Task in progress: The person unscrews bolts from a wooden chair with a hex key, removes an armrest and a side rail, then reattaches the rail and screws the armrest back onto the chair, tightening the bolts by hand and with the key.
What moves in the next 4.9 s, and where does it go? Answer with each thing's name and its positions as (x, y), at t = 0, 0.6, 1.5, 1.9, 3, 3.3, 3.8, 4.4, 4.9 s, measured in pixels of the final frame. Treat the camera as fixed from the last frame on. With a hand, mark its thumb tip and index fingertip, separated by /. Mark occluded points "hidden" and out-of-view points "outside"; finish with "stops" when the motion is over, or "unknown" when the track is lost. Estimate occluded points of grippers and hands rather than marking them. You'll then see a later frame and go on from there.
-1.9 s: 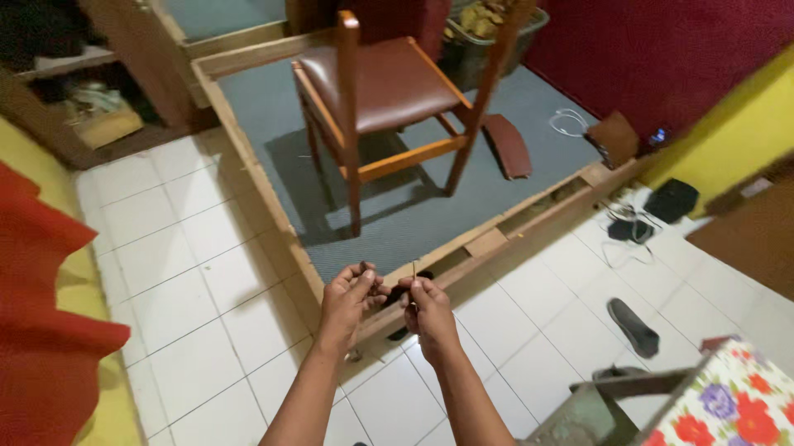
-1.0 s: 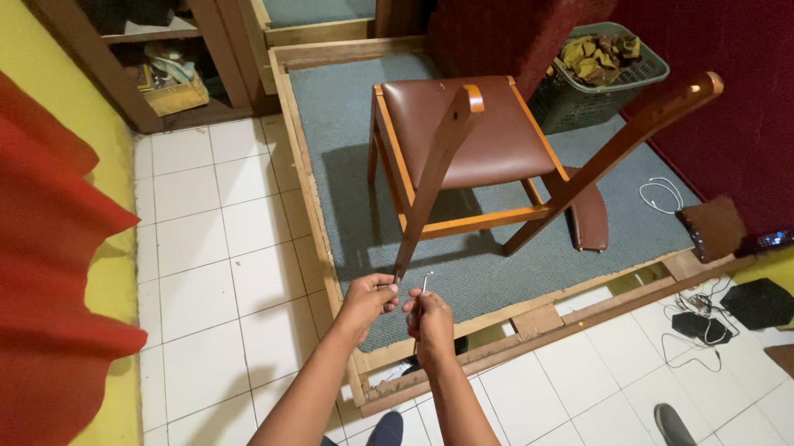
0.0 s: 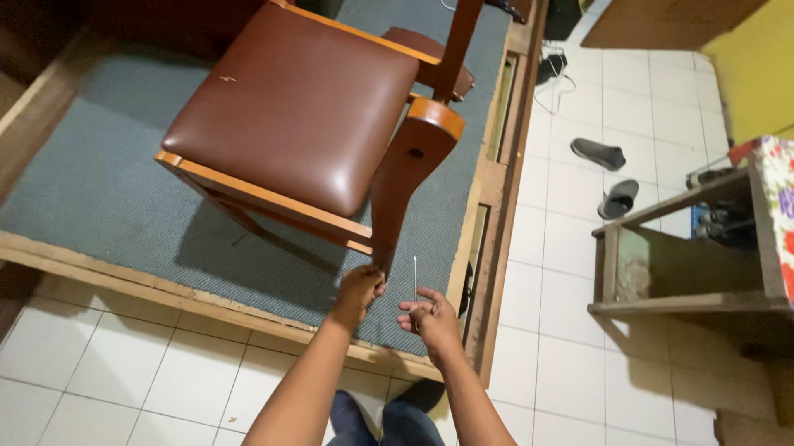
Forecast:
metal hex key: (416, 282) (397, 305) (360, 314) (357, 311) stops
left hand: (382, 273)/(384, 274) (378, 273)/(378, 277) (372, 275)/(369, 270) (371, 272)/(373, 275) (369, 290)/(374, 292) (368, 293)/(370, 298) stops
right hand: (415, 308)/(418, 292) (388, 321)/(389, 322) (356, 319)/(356, 323) (353, 313)/(351, 318) (356, 312)/(358, 317) (357, 309)/(349, 315) (357, 311)/(353, 318) (359, 310)/(352, 313) (357, 309)/(358, 313)

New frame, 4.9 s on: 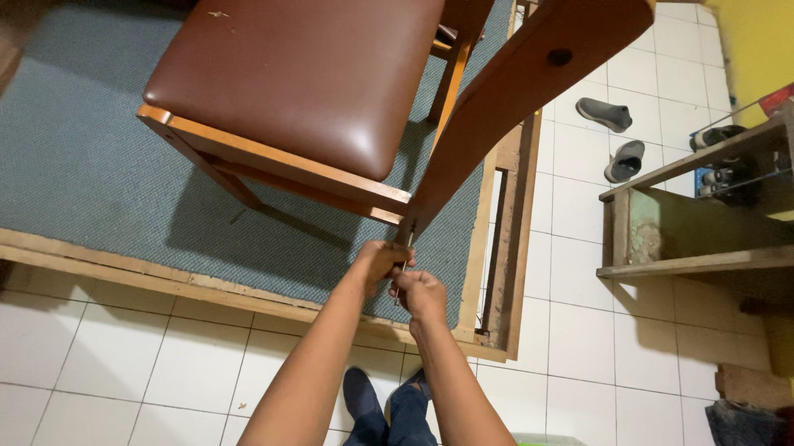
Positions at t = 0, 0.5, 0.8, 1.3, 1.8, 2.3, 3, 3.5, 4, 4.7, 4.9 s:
right hand: (398, 273)/(400, 277) (400, 273)/(399, 275) (403, 268)/(396, 270) (402, 268)/(398, 272) (403, 272)/(401, 270) (400, 268)/(399, 269) (406, 270)/(405, 269) (405, 266)/(402, 269) (413, 264)/(405, 267) (412, 271)/(407, 274) (411, 275)/(404, 278)

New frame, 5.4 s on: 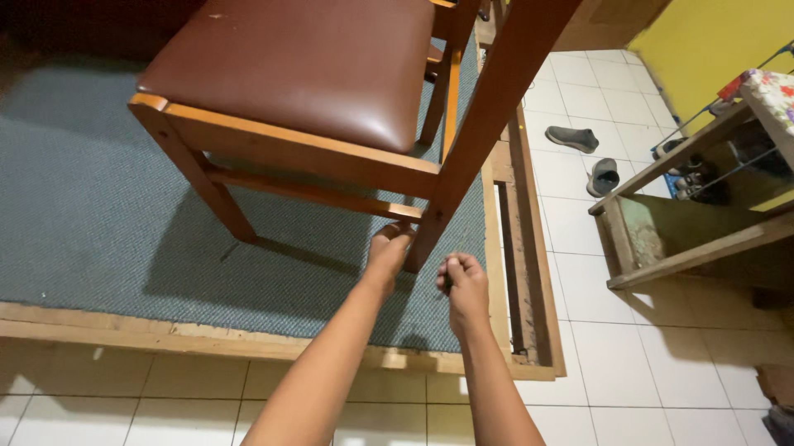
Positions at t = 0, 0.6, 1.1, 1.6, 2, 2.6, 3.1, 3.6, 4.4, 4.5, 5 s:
metal hex key: (449, 265) (459, 243) (459, 241) (457, 243) (465, 242) (457, 236) (467, 237) stops
small metal barrel nut: hidden hidden hidden hidden (428, 225) hidden hidden hidden (418, 228) (415, 227) (410, 238)
left hand: (411, 232)/(414, 223) (420, 236)/(418, 212) (422, 235)/(418, 242) (427, 235)/(431, 216) (434, 237)/(436, 220) (425, 220)/(435, 209) (428, 209)/(436, 200) (434, 212)/(435, 205) (419, 227)/(417, 221) (411, 231)/(411, 226) (409, 241)/(408, 233)
right hand: (451, 256)/(446, 259) (444, 241)/(445, 233) (448, 240)/(446, 241) (446, 243)/(443, 243) (452, 240)/(454, 228) (450, 230)/(443, 222) (450, 231)/(454, 224) stops

